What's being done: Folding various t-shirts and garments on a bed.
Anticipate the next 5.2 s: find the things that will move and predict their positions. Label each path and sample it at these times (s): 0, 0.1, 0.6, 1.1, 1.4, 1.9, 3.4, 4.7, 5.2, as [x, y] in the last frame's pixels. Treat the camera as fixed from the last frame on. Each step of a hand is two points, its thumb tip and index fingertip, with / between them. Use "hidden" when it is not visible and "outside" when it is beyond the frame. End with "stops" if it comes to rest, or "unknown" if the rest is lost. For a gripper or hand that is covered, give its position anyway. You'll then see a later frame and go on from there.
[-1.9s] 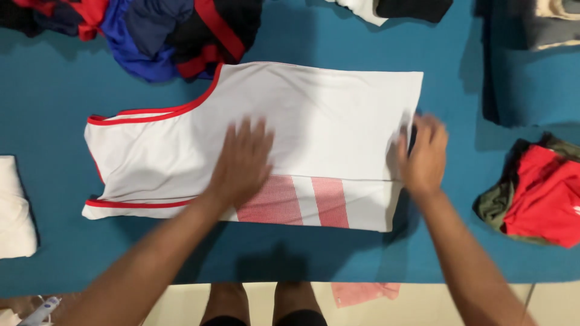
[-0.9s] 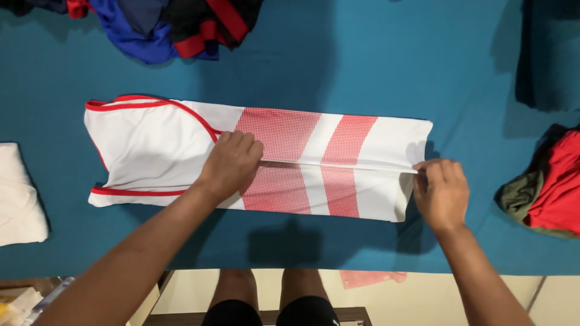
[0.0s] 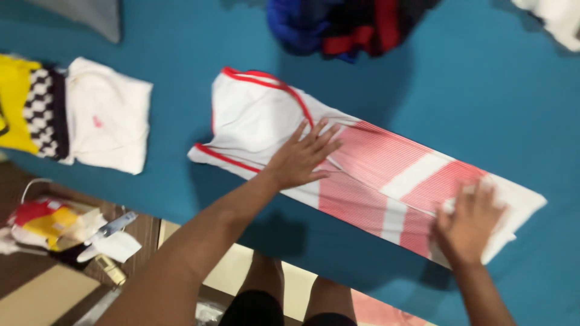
white tank top with red trim: [358, 172] [352, 173] [365, 184] [388, 176] [349, 156] [361, 163] [381, 170] [312, 142] [282, 145]
left hand: [331, 177]/[343, 139] [305, 168]/[313, 130] [249, 87]/[256, 78] [254, 95]/[248, 49] [364, 203]/[375, 161] [348, 160]/[355, 148] [382, 178]/[395, 145] [269, 149]/[273, 140] [262, 173]/[234, 141]
right hand: [439, 207]/[467, 183] [471, 219]/[500, 207] [517, 241]/[532, 246] [523, 241]/[542, 262] [503, 227]/[508, 235] [520, 240]/[561, 247] [528, 231]/[543, 228] [288, 142]/[294, 134] [268, 138]/[273, 107]

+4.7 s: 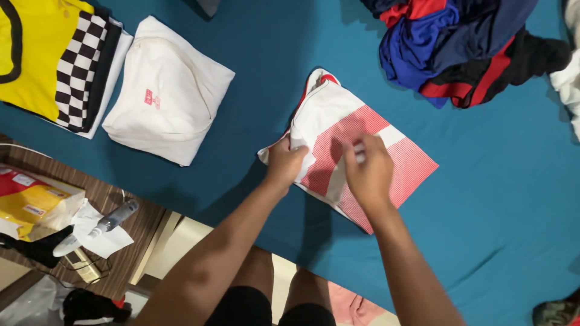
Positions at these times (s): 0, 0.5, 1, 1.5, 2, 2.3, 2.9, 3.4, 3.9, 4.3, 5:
white tank top with red trim: [349, 149] [335, 146] [351, 148] [356, 152] [335, 134] [342, 130] [393, 143] [358, 164] [354, 165] [242, 160] [7, 77]
left hand: [308, 147]/[307, 139] [300, 171]/[289, 132] [283, 158]/[271, 137] [309, 119]/[324, 128] [326, 107]/[328, 120] [319, 105]/[311, 102] [342, 133]/[378, 134] [289, 150]/[318, 168] [326, 169]/[324, 162] [188, 180]/[208, 171] outside/[11, 137]
right hand: [346, 145]/[353, 139] [331, 138]/[346, 109] [398, 188]/[409, 189] [402, 191]/[414, 177] [345, 162]/[383, 142] [359, 146]/[384, 145] [383, 182]/[380, 174] [368, 215]/[381, 196] [377, 184]/[374, 179] [252, 152]/[247, 139] [21, 34]/outside

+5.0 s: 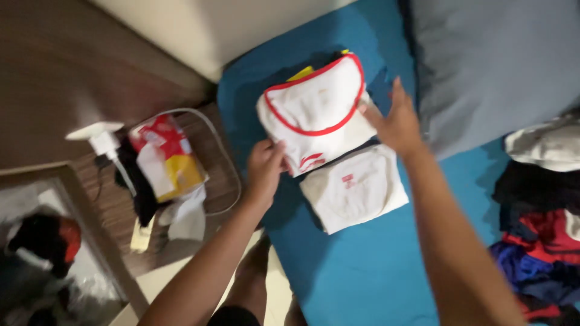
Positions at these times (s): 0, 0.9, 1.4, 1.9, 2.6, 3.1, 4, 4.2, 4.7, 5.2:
white tank top with red trim: [315, 113] [344, 87] stops
red t-shirt: [539, 243] [539, 243] [539, 243] [548, 242] outside outside hidden hidden hidden hidden
left hand: [282, 143]/[282, 143] [451, 306]/[442, 294] [445, 319]/[438, 294] [443, 314]/[435, 297] [447, 316]/[444, 316] outside unknown
right hand: [361, 114]/[392, 83] outside outside [551, 245]/[559, 256] outside outside unknown

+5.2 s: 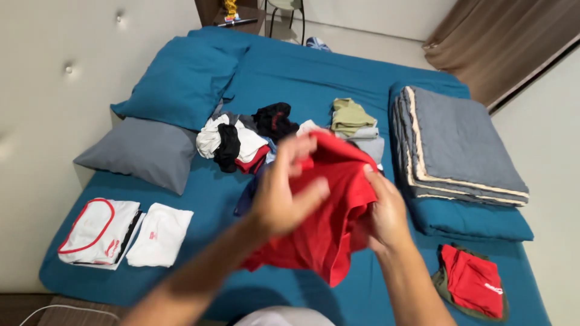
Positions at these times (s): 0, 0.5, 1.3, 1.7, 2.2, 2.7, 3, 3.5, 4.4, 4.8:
red t-shirt: [326, 208] [325, 217] [345, 216] [322, 229] [346, 210] [332, 229] [309, 215] [334, 249] [308, 202] [305, 206]
left hand: [324, 187]/[306, 136] [299, 203]/[307, 206] [318, 198]/[316, 210] [382, 264]/[387, 262] outside/[331, 315] [333, 282]/[336, 266] [297, 270]/[300, 252] [258, 251]/[262, 231] [171, 188]/[180, 190] [151, 89]/[159, 94]
right hand: [369, 170]/[353, 165] [359, 183]/[344, 185] [376, 186]/[368, 185] [342, 236]/[346, 226] [340, 235]/[341, 227] [352, 239]/[350, 233] [349, 241]/[346, 236] [339, 238]/[335, 236] [465, 221]/[452, 224] [491, 152]/[477, 152]

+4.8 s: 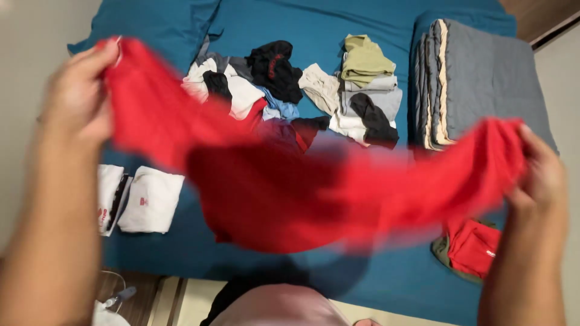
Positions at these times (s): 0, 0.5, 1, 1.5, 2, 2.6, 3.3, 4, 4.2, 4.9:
red t-shirt: [308, 190] [319, 218] [327, 201] [349, 210] [315, 147] [350, 151] [362, 249] [300, 209] stops
bunch of navy, blue and black garments: [285, 133] [285, 133] [285, 133] [285, 133] [285, 133] [285, 133] [285, 133] [267, 136] [266, 139] [275, 114]
left hand: [106, 44]/[119, 51] [289, 199]/[306, 199] [316, 193]/[322, 174] [272, 170]/[274, 164] [201, 81]/[204, 75] [201, 108]/[209, 102] [252, 208]/[253, 204] [251, 151]/[237, 154] [262, 146]/[248, 147] [261, 125]/[246, 116]
right hand: [530, 126]/[512, 126] [302, 244]/[317, 229] [330, 227]/[321, 214] [408, 200]/[411, 179] [479, 160]/[477, 143] [497, 163]/[485, 158] [486, 231]/[475, 225] [302, 160]/[323, 152] [271, 146]/[287, 139] [307, 120]/[319, 112]

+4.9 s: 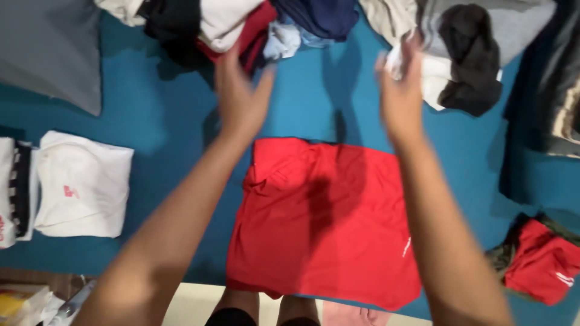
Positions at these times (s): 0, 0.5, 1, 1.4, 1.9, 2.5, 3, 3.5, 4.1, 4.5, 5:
red t-shirt: [326, 222] [333, 211] [350, 168] [342, 168] [377, 193] [377, 189] [364, 172] [313, 193] [304, 165] [299, 171] [323, 167]
left hand: [272, 68]/[236, 41] [269, 140]/[255, 137] [293, 91]/[270, 69] [463, 138]/[443, 135] [483, 103]/[482, 105] [470, 96]/[468, 91] [326, 177]/[323, 170] [224, 235]/[207, 233] [215, 183]/[217, 182] [209, 186]/[201, 192] [227, 262]/[225, 258]
right hand: [380, 62]/[408, 37] [432, 184]/[437, 178] [477, 147]/[489, 144] [412, 260]/[422, 261] [418, 267]/[412, 270] [416, 269]/[413, 270] [421, 248]/[427, 244] [276, 94]/[267, 114] [222, 153]/[219, 130] [212, 186]/[202, 156] [243, 206]/[252, 176]

